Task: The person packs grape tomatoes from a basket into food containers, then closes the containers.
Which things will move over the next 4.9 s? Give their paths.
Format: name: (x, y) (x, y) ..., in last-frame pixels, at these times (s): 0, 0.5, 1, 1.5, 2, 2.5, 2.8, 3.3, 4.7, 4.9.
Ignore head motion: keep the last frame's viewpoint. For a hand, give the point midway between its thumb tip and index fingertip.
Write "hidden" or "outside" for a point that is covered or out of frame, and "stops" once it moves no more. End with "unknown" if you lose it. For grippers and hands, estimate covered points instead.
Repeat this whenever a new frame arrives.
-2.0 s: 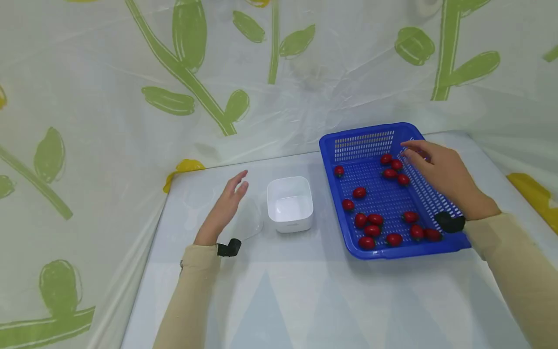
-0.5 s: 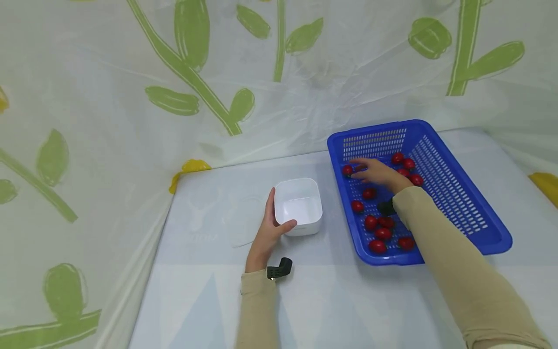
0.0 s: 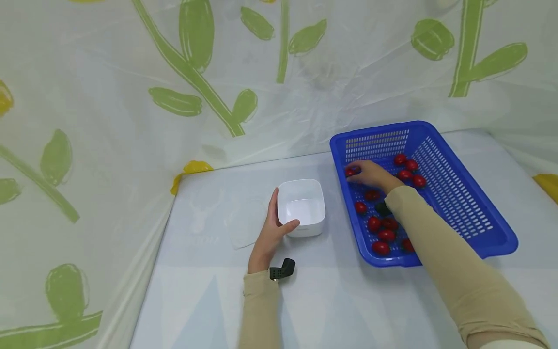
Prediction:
red grape tomato: (350, 173) (363, 163) (371, 161) (358, 177) (335, 189) (319, 194) (306, 201) (296, 212) hidden hidden
right hand: (347, 175) (358, 166) (367, 159) (355, 172) (332, 190) (313, 195) (300, 201) (291, 213) (290, 225) (288, 223)

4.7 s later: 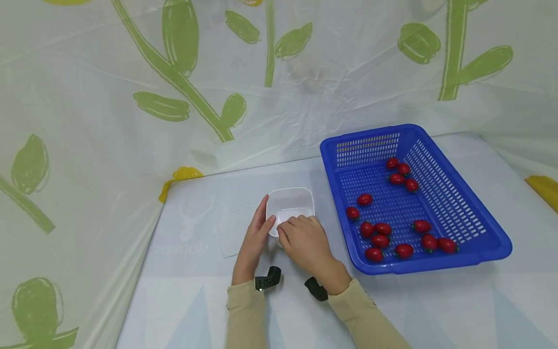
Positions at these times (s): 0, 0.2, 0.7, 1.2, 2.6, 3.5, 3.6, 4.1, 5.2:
red grape tomato: (364, 199) (364, 199) (364, 199) (364, 199) (364, 199) (364, 199) (364, 199) (362, 198) (362, 187)
right hand: (279, 231) (277, 229) (272, 232) (279, 233) (346, 186) (360, 195) (360, 196) (359, 202) (355, 192)

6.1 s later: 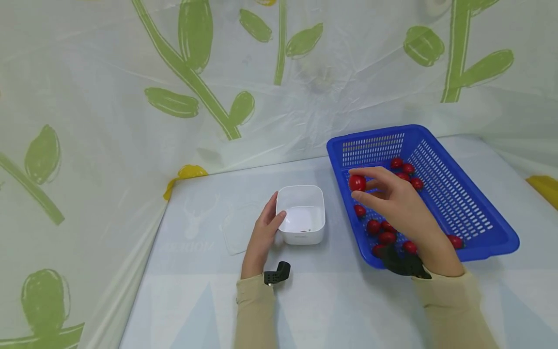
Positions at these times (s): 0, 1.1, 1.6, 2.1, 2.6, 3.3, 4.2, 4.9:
red grape tomato: (357, 182) (327, 190) (305, 201) (294, 210) (292, 219) (291, 225) stops
right hand: (352, 182) (324, 191) (300, 201) (289, 211) (287, 220) (285, 226) (288, 215) (289, 212)

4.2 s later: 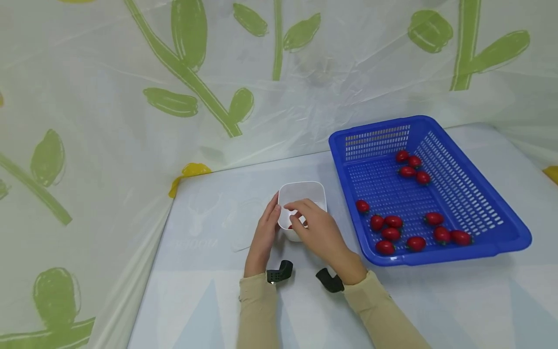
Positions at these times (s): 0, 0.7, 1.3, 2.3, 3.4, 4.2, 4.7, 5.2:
red grape tomato: (407, 172) (407, 172) (407, 172) (407, 172) (407, 172) (407, 172) (402, 176) (398, 183)
right hand: (287, 213) (285, 210) (310, 199) (359, 167) (395, 165) (410, 167) (400, 177) (397, 187)

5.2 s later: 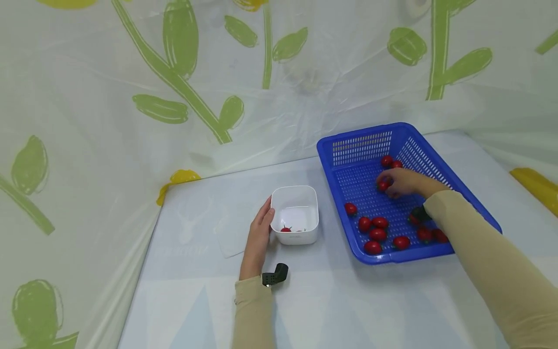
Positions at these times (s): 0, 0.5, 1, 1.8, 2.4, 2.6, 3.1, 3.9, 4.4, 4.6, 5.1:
red grape tomato: (384, 184) (371, 193) (359, 188) (336, 191) (318, 192) (313, 193) (297, 201) (290, 213) (289, 217) (290, 218) (298, 207)
right hand: (382, 189) (369, 196) (355, 190) (332, 191) (315, 193) (309, 193) (292, 202) (284, 215) stops

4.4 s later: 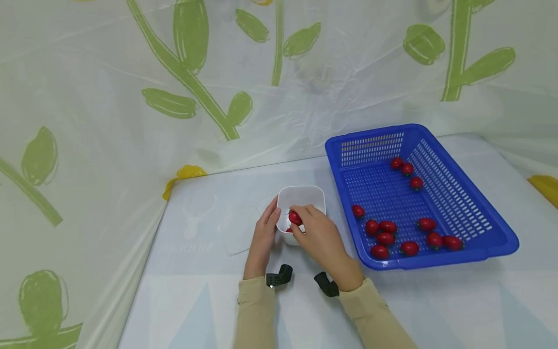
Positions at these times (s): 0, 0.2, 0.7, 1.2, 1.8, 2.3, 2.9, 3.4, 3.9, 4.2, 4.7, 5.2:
red grape tomato: (295, 217) (295, 218) (304, 207) stops
right hand: (290, 218) (290, 217) (289, 218) (288, 216) (288, 214) (303, 210) (319, 198) (354, 177) (383, 170) (395, 169) (408, 174) (406, 186)

